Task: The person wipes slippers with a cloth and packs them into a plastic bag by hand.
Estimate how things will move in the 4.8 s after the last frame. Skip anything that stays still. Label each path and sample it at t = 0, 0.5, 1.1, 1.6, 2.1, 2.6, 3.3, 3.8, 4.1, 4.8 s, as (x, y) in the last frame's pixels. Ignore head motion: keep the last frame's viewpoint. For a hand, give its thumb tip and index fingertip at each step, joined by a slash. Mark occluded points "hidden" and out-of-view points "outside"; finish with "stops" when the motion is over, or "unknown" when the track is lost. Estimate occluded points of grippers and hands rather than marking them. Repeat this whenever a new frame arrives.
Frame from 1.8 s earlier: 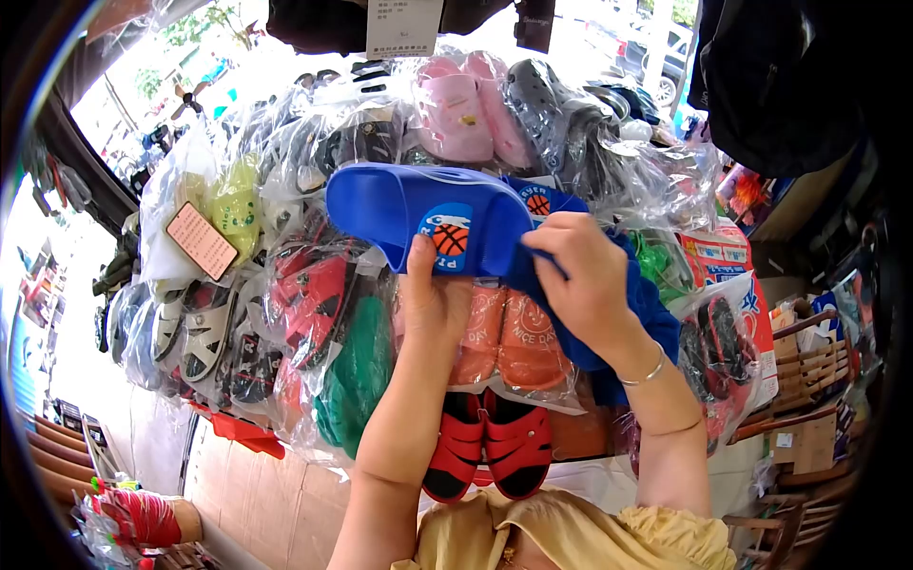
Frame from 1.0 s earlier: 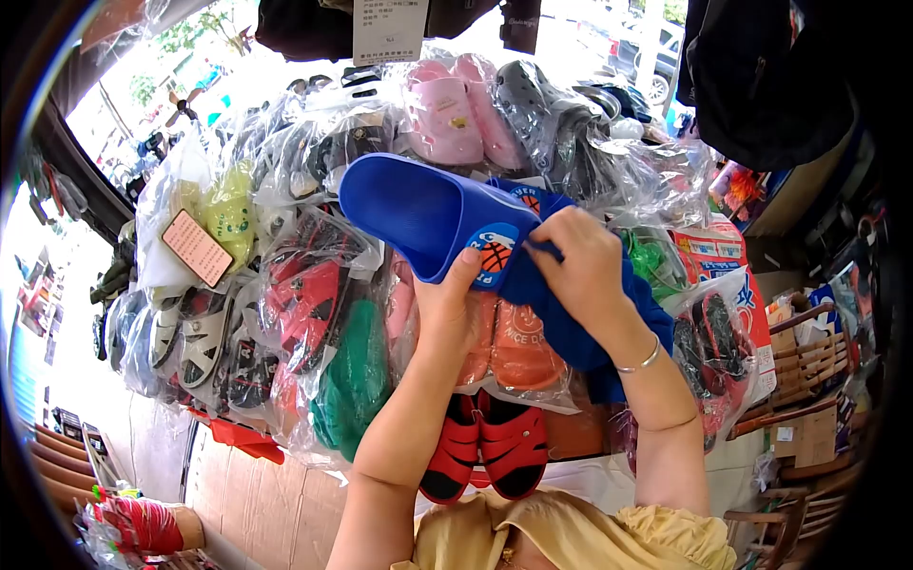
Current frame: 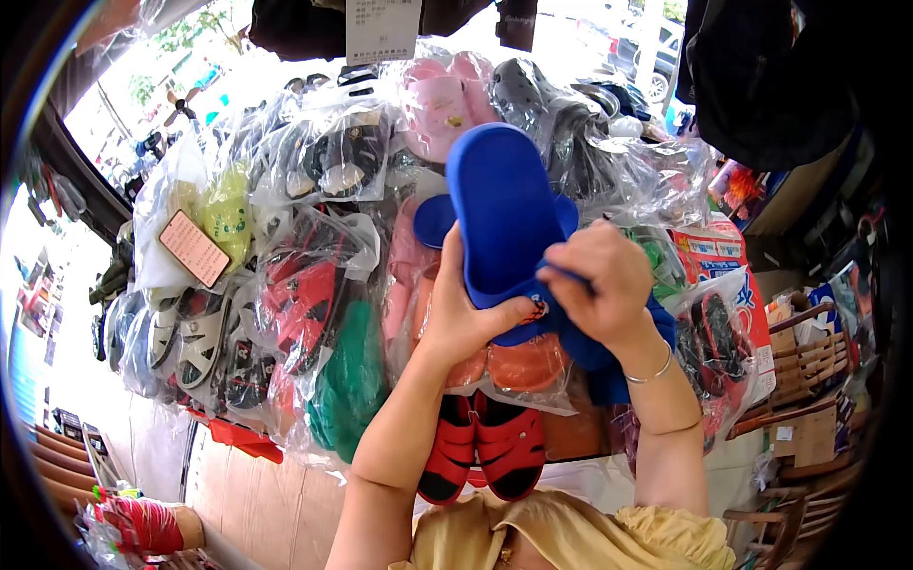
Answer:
blue slipper with basketball logo: (506, 228) (535, 225) (550, 278) (537, 282) (541, 281) (538, 277) (525, 254) (535, 232) (489, 212) (505, 242)
dark blue cloth: (602, 349) (637, 313) (610, 348) (612, 340) (605, 318) (610, 313) (610, 306) (594, 309) (574, 312) (610, 341)
left hand: (533, 305)/(477, 212) (539, 313)/(460, 220) (534, 308)/(531, 249) (497, 300)/(515, 251) (494, 304)/(514, 257) (484, 297)/(503, 253) (458, 270)/(444, 227) (471, 267)/(456, 228) (434, 249)/(418, 221) (467, 258)/(449, 222)
right hand: (532, 273)/(549, 255) (524, 317)/(522, 315) (546, 261)/(555, 251) (559, 248)/(563, 236) (588, 201)/(589, 195) (603, 192)/(605, 184) (645, 169)/(634, 167) (624, 187)/(639, 177) (532, 243)/(537, 189) (531, 262)/(527, 216)

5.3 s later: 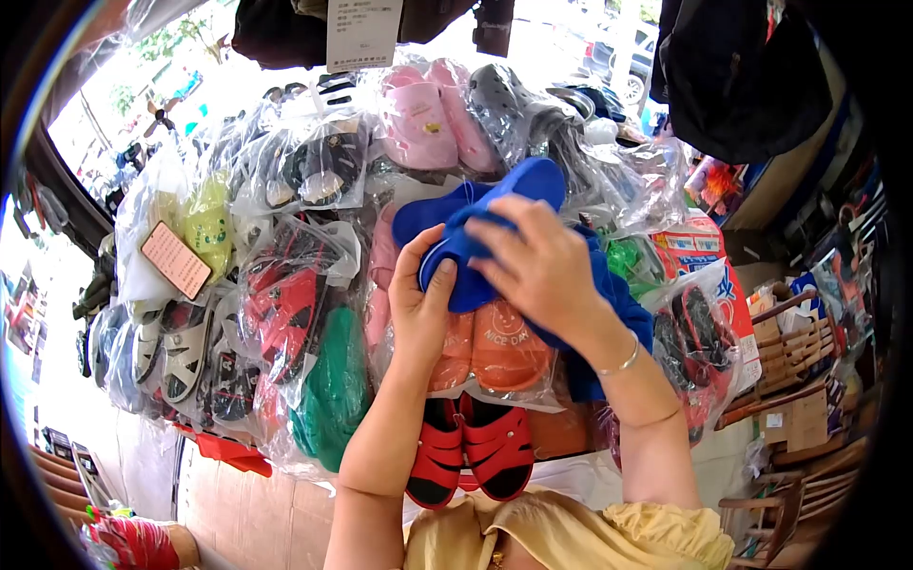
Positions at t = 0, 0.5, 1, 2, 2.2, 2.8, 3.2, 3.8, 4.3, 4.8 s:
blue slipper with basketball logo: (485, 235) (493, 239) (491, 230) (488, 227) (492, 238) (505, 238) (505, 236) (499, 236) (500, 234) (486, 268)
dark blue cloth: (602, 306) (593, 329) (608, 306) (606, 302) (576, 318) (603, 305) (599, 301) (599, 324) (608, 316) (606, 317)
left hand: (451, 260)/(442, 232) (447, 258)/(436, 228) (447, 262)/(438, 230) (447, 259)/(439, 227) (431, 249)/(438, 226) (428, 250)/(444, 228) (429, 250)/(445, 228) (434, 250)/(445, 228) (433, 253)/(447, 230) (404, 252)/(414, 232)
right hand: (482, 260)/(477, 226) (512, 238)/(519, 200) (485, 273)/(481, 237) (489, 285)/(478, 248) (514, 242)/(514, 201) (479, 314)/(467, 293) (474, 303)/(454, 278) (515, 279)/(502, 255) (518, 262)/(504, 236) (518, 273)/(506, 267)

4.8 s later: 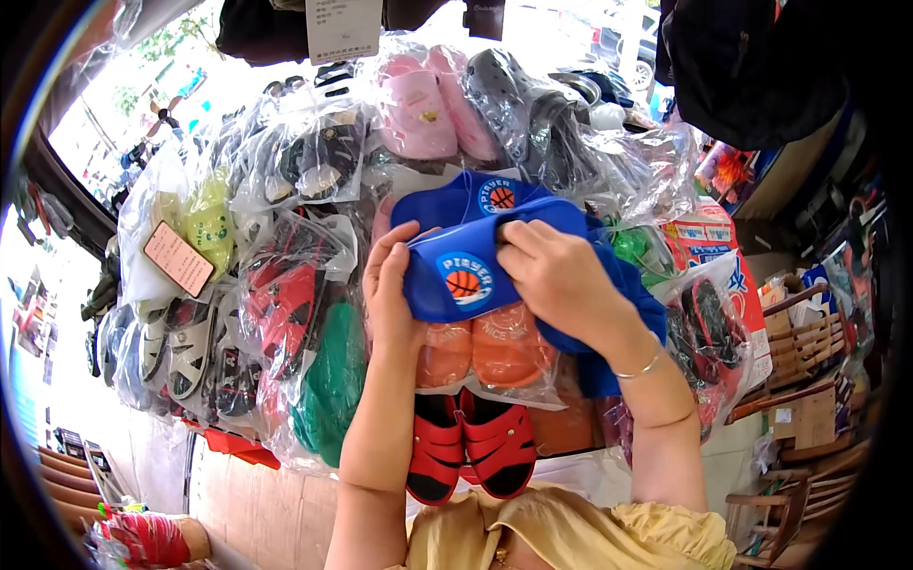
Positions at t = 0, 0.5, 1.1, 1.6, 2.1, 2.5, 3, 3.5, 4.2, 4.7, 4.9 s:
blue slipper with basketball logo: (485, 261) (487, 259) (483, 248) (489, 259) (448, 277) (401, 269) (467, 245) (395, 253) (410, 254) (398, 267) (454, 271)
dark blue cloth: (611, 313) (596, 321) (593, 315) (595, 326) (600, 294) (569, 317) (561, 309) (552, 315) (573, 305) (576, 301) (567, 336)
left hand: (398, 246)/(410, 225) (398, 243)/(411, 225) (382, 243)/(396, 224) (381, 245)/(400, 224) (336, 255)/(373, 210) (329, 344)/(381, 217) (411, 262)/(464, 233) (325, 260)/(407, 222) (332, 258)/(402, 225) (318, 263)/(392, 220) (378, 261)/(443, 224)
right hand: (518, 267)/(505, 260) (531, 257)/(515, 256) (589, 227)/(578, 219) (563, 246)/(553, 233) (495, 312)/(473, 292) (468, 303)/(445, 274) (462, 292)/(436, 257) (458, 333)/(416, 312) (463, 339)/(427, 314) (480, 382)/(435, 374) (515, 256)/(481, 227)

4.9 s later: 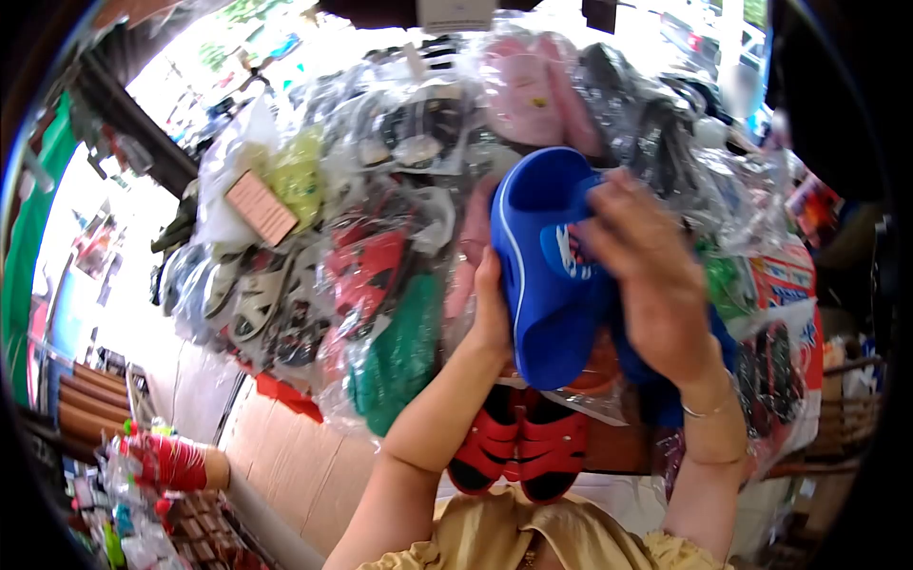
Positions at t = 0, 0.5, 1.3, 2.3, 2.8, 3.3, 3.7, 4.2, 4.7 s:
blue slipper with basketball logo: (549, 265) (536, 263) (536, 259) (528, 259) (525, 263) (527, 261) (539, 263) (543, 265) (574, 253)
dark blue cloth: (653, 356) (701, 314) (718, 320) (697, 319) (691, 314) (677, 309) stops
left hand: (475, 240)/(544, 214) (467, 237)/(525, 212) (464, 236)/(534, 215) (451, 242)/(524, 214) (435, 251)/(514, 215) (452, 242)/(531, 217) (466, 242)/(536, 224) (474, 256)/(551, 228) (528, 258)/(575, 251)
right hand: (618, 262)/(590, 224) (585, 302)/(562, 268) (590, 317)/(564, 282) (566, 324)/(538, 303) (574, 310)/(553, 288) (563, 312)/(542, 289) (574, 306)/(553, 281) (566, 331)/(540, 304) (544, 365)/(516, 346)

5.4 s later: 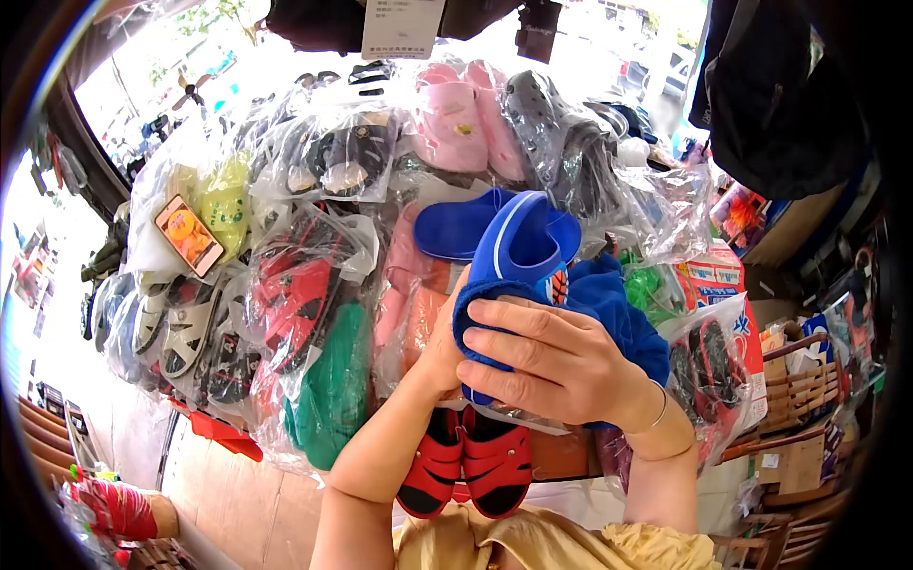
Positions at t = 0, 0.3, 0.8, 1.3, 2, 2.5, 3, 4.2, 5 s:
blue slipper with basketball logo: (516, 278) (523, 302) (538, 311) (527, 303) (514, 303) (480, 286) (465, 284) (465, 279) (482, 285)
dark blue cloth: (613, 313) (591, 333) (605, 350) (601, 342) (593, 340) (583, 334) (584, 353) (591, 353) (593, 353)
left hand: (470, 310)/(512, 266) (516, 353)/(518, 263) (528, 367)/(531, 273) (503, 345)/(517, 270) (476, 343)/(505, 254) (398, 280)/(468, 248) (386, 266)/(453, 232) (397, 263)/(466, 233) (441, 298)/(485, 254)
right hand: (500, 377)/(478, 357) (593, 242)/(571, 216) (600, 236)/(575, 210) (589, 232)/(569, 194) (571, 245)/(556, 199) (567, 252)/(554, 203) (544, 288)/(514, 248) (536, 296)/(506, 269) (545, 295)/(514, 271)

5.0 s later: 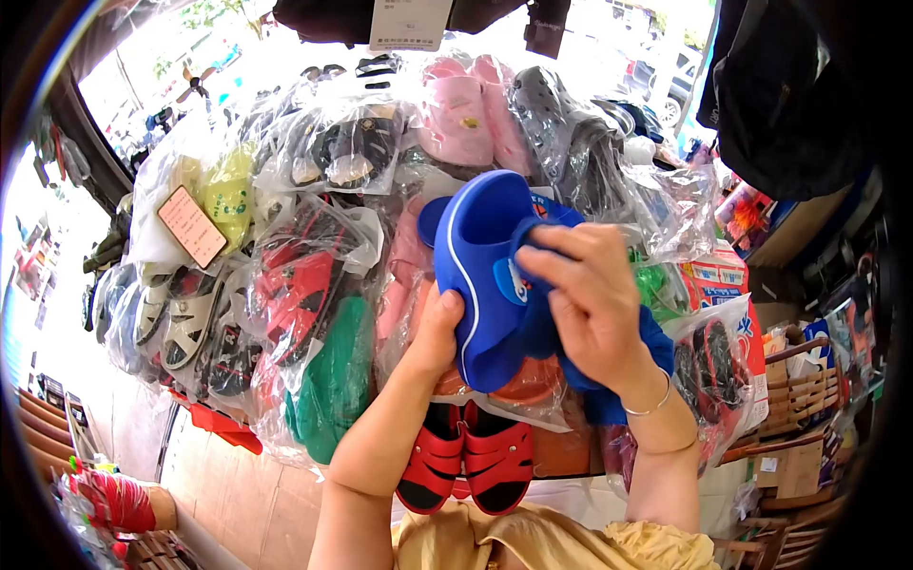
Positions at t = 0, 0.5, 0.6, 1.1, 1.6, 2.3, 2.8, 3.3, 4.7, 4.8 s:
dark blue cloth: (599, 349) (627, 326) (618, 317) (628, 321) (599, 349) (620, 319) (586, 353) (594, 352) (616, 317) (602, 348)
left hand: (446, 291)/(491, 248) (441, 293)/(490, 251) (429, 285)/(491, 252) (441, 292)/(494, 253) (454, 296)/(495, 252) (435, 277)/(486, 246) (446, 283)/(493, 248) (443, 280)/(490, 249) (433, 271)/(492, 252) (443, 279)/(494, 248)
right hand: (552, 290)/(521, 264) (524, 317)/(499, 301) (502, 361)/(478, 349) (513, 349)/(490, 335) (539, 308)/(520, 286) (505, 351)/(482, 340) (555, 286)/(529, 274) (541, 291)/(514, 281) (503, 354)/(481, 355) (548, 299)/(524, 294)

